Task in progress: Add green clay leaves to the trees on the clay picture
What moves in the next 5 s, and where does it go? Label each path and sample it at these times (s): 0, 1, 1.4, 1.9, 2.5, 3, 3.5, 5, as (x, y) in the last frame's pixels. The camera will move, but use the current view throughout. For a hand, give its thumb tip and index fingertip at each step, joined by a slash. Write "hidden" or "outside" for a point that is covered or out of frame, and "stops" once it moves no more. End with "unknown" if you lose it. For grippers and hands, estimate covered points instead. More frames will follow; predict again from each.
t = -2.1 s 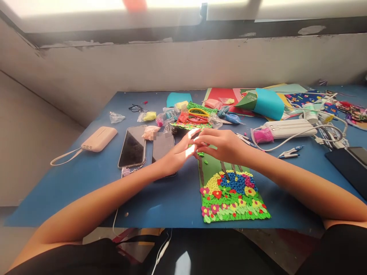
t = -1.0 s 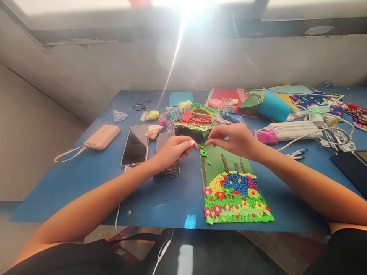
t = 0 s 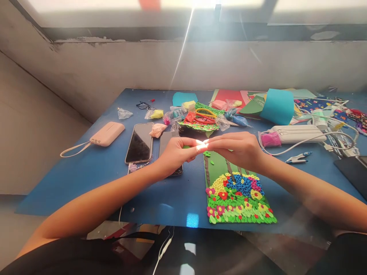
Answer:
left hand: (213, 148)/(205, 152) (214, 150)/(204, 154) (207, 144)/(202, 152) (193, 147)/(191, 150) (197, 155)/(198, 151) (198, 155)/(198, 152) (197, 155)/(200, 148) (222, 184)/(218, 168)
right hand: (211, 147)/(207, 150) (211, 149)/(208, 151) (210, 149)/(207, 151) (206, 146)/(205, 148) (205, 147)/(203, 147) (205, 147)/(203, 149) (215, 143)/(208, 144) (218, 141)/(214, 144)

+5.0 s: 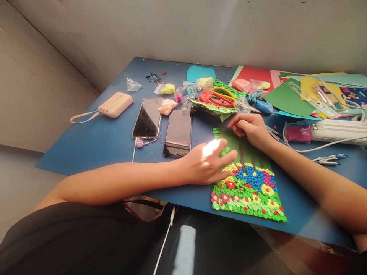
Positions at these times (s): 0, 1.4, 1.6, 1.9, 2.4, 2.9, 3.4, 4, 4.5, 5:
small green clay leaf: hidden hidden hidden hidden hidden hidden hidden (230, 129) (225, 118) (226, 126)
left hand: (233, 173)/(230, 156) (215, 153)/(216, 160) unknown
right hand: (236, 126)/(230, 129) (206, 155)/(201, 139) (207, 156)/(202, 139) (224, 142)/(215, 126) (225, 162)/(232, 168) (242, 162)/(225, 160) (235, 159)/(231, 160) (234, 130)/(230, 131) (233, 121)/(226, 122) (230, 126)/(228, 128)

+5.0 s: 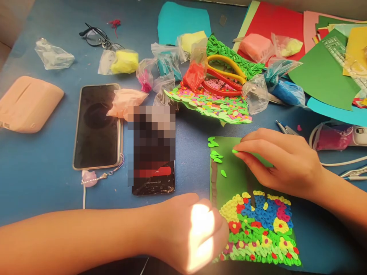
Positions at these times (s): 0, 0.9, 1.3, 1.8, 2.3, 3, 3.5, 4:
green clay lump: hidden hidden (196, 168) (202, 163) (202, 161) (203, 162) hidden hidden
small green clay leaf: (235, 151) (217, 147) (217, 147) (221, 147) (219, 146) (217, 146) (212, 144) (212, 144)
left hand: (218, 239)/(215, 229) (217, 235)/(211, 232) (203, 171)/(209, 155) (211, 167)/(217, 152) (211, 162)/(217, 150) (208, 162)/(214, 151) (226, 207)/(241, 198) (224, 214)/(206, 222)
right hand: (240, 152)/(237, 154) (227, 157)/(219, 151) (223, 167)/(219, 150) (236, 164)/(226, 149) (234, 162)/(223, 152) (236, 160)/(224, 150) (246, 225)/(222, 206) (265, 203)/(233, 189)

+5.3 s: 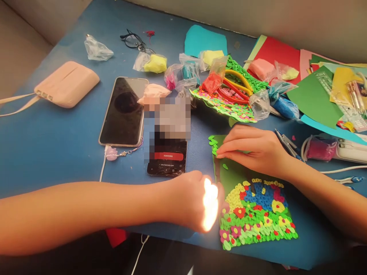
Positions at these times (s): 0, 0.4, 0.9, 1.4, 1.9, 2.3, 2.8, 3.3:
small green clay leaf: (216, 154) (214, 147) (213, 148) (215, 147) (213, 148) (214, 147) (218, 148) (218, 148)
left hand: (223, 203)/(217, 190) (215, 176)/(211, 164) (210, 162)/(209, 151) (212, 161)/(211, 149) (215, 163)/(212, 150) (210, 160)/(209, 150) (208, 149)/(208, 150) (214, 148)/(210, 149)
right hand: (222, 154)/(219, 157) (226, 144)/(212, 147) (227, 143)/(211, 147) (230, 145)/(216, 149) (226, 151)/(214, 151) (228, 147)/(216, 148) (237, 143)/(224, 148) (239, 142)/(226, 146)

